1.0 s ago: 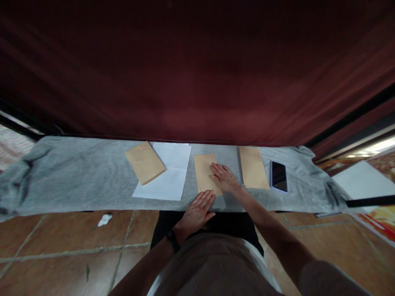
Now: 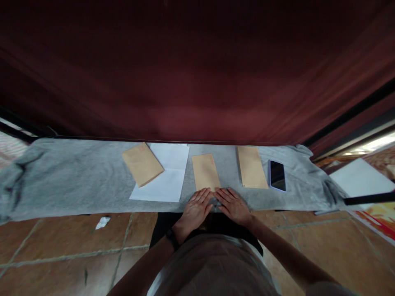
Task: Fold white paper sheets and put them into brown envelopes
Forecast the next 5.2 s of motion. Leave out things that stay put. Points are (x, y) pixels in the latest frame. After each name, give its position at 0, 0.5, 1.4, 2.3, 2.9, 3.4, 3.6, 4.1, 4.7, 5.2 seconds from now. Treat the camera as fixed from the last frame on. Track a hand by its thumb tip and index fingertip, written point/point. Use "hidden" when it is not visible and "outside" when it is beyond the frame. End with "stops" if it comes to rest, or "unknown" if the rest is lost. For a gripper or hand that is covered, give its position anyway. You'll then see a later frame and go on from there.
left hand: (211, 206)/(214, 193) (214, 180)/(214, 170) (216, 179)/(218, 170) (212, 215)/(213, 197) (205, 216)/(205, 198) (218, 213)/(218, 199) (212, 209)/(213, 198) (205, 204)/(213, 195) (209, 206)/(212, 195) (213, 211)/(214, 195)
right hand: (220, 207)/(214, 195) (220, 205)/(214, 195) (220, 204)/(214, 194) (219, 205)/(214, 193) (224, 205)/(219, 194) (224, 205)/(219, 194) (224, 205)/(219, 194) (224, 204)/(219, 193) (217, 206)/(212, 195) (216, 189)/(211, 180)

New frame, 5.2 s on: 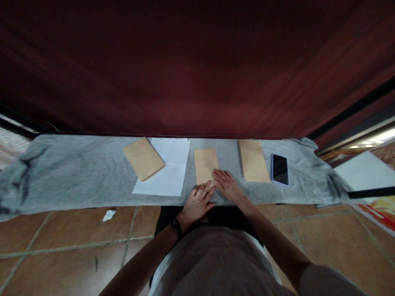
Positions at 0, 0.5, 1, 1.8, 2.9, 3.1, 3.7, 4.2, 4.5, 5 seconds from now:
left hand: (214, 204)/(215, 189) (214, 203)/(215, 189) (214, 203)/(215, 189) (215, 182)/(217, 172) (216, 204)/(214, 186) (213, 203)/(212, 186) (209, 203)/(210, 186) (205, 203)/(202, 186) stops
right hand: (217, 183)/(212, 174) (213, 163)/(211, 157) (213, 168)/(211, 160) (218, 198)/(214, 188) (220, 197)/(214, 186) (213, 199)/(210, 185) (210, 203)/(212, 186) (219, 198)/(219, 183) (207, 193)/(207, 180) (222, 189)/(221, 180)

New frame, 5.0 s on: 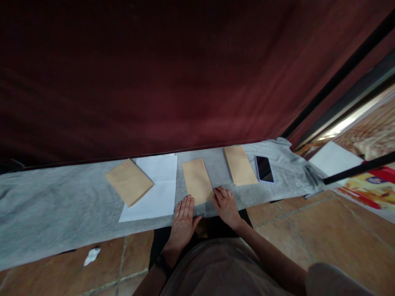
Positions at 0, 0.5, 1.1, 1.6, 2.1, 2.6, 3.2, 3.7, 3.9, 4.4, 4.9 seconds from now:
brown envelope: (197, 181) (198, 180) (240, 164) (243, 165) stops
white paper sheet: (156, 187) (156, 187) (156, 187) (156, 187) (154, 188) (197, 193) (204, 187) (203, 191) (197, 178) (201, 181) (202, 196)
left hand: (199, 216)/(194, 199) (199, 214)/(194, 198) (198, 214)/(195, 200) (177, 210)/(165, 199) (167, 214)/(170, 204) (218, 219)/(213, 205) (185, 197)/(180, 194) (185, 191)/(185, 193) (180, 183)/(177, 189) (183, 195)/(187, 189) (182, 221)/(196, 207)
right hand: (215, 199)/(213, 190) (208, 196)/(210, 196) (250, 176)/(254, 177) (246, 187)/(256, 175) (211, 202)/(208, 195) (215, 193)/(215, 190) (219, 186)/(220, 185) unknown

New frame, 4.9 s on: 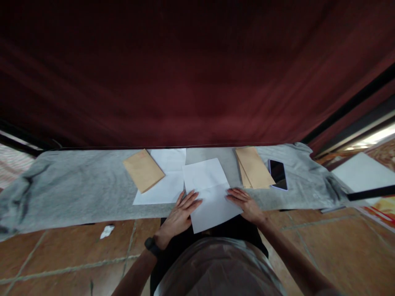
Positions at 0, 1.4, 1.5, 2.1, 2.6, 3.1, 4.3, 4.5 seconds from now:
white paper sheet: (210, 192) (211, 187) (211, 187) (211, 186) (213, 187) (213, 182) (213, 175) (212, 175)
left hand: (188, 213)/(203, 202) (218, 179)/(215, 168) (211, 174)/(207, 164) (199, 217)/(211, 206) (194, 211)/(197, 208) (196, 192)/(195, 196) (197, 172)/(194, 174) (197, 172)/(194, 174)
right hand: (240, 209)/(226, 198) (233, 214)/(224, 199) (232, 214)/(224, 199) (232, 212)/(224, 201) (235, 207)/(231, 204) (232, 186)/(232, 189) (229, 178)/(231, 170) (223, 179)/(223, 171)

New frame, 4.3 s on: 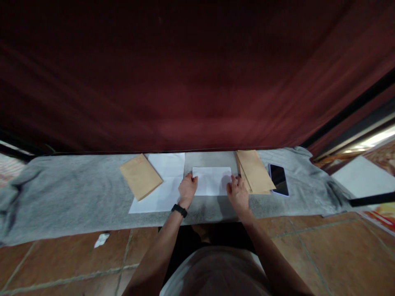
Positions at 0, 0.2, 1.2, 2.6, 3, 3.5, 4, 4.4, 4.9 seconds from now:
white paper sheet: (212, 181) (212, 181) (211, 181) (209, 189) stops
left hand: (196, 178)/(193, 179) (196, 178)/(193, 179) (196, 187)/(192, 181) (195, 199)/(194, 189) (206, 194)/(205, 185) (204, 182)/(200, 172) (206, 209)/(207, 196) (206, 207)/(205, 194) (195, 202)/(197, 191)
right hand: (230, 184)/(231, 176) (223, 185)/(223, 176) (215, 189)/(214, 179) (223, 189)/(223, 179) (217, 199)/(214, 189) stops

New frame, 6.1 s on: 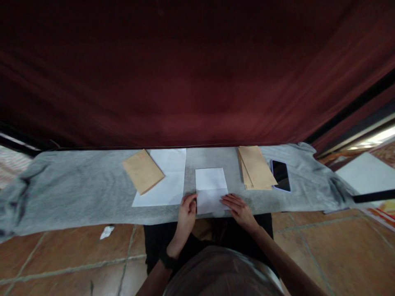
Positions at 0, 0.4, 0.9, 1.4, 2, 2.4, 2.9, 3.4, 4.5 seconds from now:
white paper sheet: (211, 189) (211, 187) (211, 184) (211, 181) stops
left hand: (194, 203)/(198, 197) (200, 208)/(203, 206) (199, 190)/(198, 196) (198, 187)/(199, 191) (197, 182)/(196, 185) (197, 181)/(196, 184) (197, 181)/(195, 183) (215, 194)/(211, 182) (208, 184)/(204, 173)
right hand: (230, 209)/(220, 202) (227, 202)/(223, 200) (226, 190)/(225, 191) (225, 185)/(226, 179) (223, 178)/(225, 172) (217, 184)/(215, 175) (212, 191)/(209, 181) (216, 193)/(209, 182) (220, 188)/(221, 177)

